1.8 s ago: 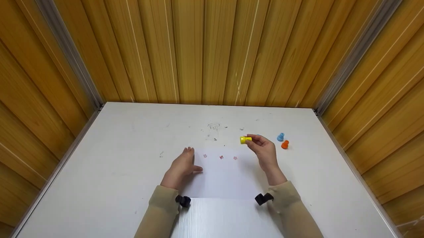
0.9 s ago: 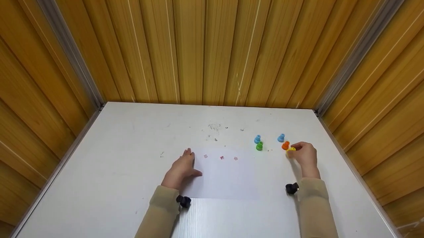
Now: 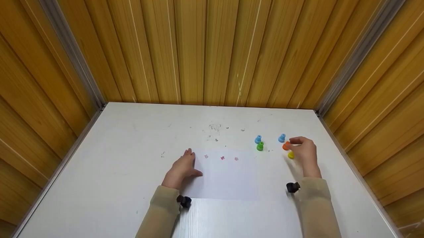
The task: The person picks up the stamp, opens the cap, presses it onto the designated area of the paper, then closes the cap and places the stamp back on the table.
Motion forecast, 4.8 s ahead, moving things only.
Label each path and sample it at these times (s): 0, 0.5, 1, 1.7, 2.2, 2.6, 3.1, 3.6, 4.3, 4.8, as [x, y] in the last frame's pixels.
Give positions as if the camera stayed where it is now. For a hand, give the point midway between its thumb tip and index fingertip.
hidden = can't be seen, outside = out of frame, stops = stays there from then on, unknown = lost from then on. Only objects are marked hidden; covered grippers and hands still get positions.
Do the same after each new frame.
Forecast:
green stamp: [260, 146] [260, 146] [260, 146] [260, 145] [253, 142] [238, 144] [226, 150] [227, 151] [221, 161] [217, 168]
green stamp cap: hidden hidden hidden hidden hidden hidden [221, 152] [221, 153] [193, 144] [191, 143]
right hand: [291, 145] [269, 142] [264, 144] [264, 144] [258, 141] [242, 145] [231, 152] [231, 151] [223, 162] [220, 171]

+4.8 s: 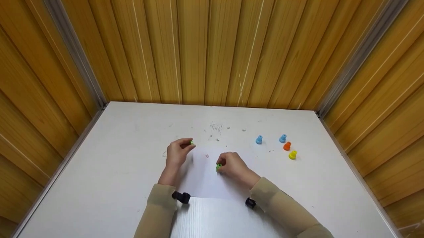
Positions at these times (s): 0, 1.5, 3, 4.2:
green stamp: [219, 168] [218, 162] [224, 151] hidden
green stamp cap: [192, 142] [195, 142] [220, 151] hidden
left hand: [197, 145] [200, 144] [225, 154] unknown
right hand: [221, 171] [221, 164] [227, 153] unknown

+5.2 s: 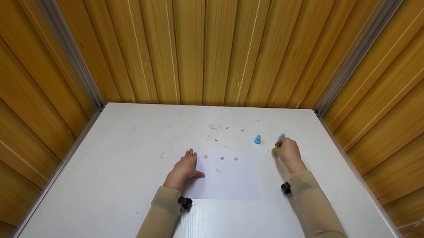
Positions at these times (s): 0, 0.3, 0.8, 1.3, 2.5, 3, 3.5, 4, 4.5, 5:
light blue stamp: [258, 139] [258, 139] [258, 139] [257, 141] [246, 141] [230, 152] [228, 153] [235, 153] [235, 164] [234, 166]
light blue stamp cap: hidden hidden hidden hidden hidden [225, 154] [223, 154] [212, 148] [202, 146] [200, 145]
right hand: [279, 151] [279, 152] [269, 133] [261, 136] [249, 141] [233, 153] [232, 155] [238, 154] [237, 166] [236, 169]

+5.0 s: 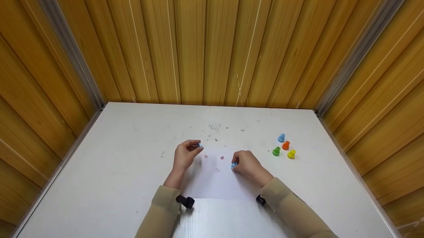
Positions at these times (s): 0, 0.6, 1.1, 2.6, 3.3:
light blue stamp: [234, 166] [233, 166] [233, 166] [227, 154] hidden
light blue stamp cap: [200, 145] [201, 145] [201, 145] [223, 154] hidden
left hand: [205, 147] [205, 147] [206, 148] [227, 157] unknown
right hand: [236, 169] [236, 170] [237, 170] [230, 156] unknown

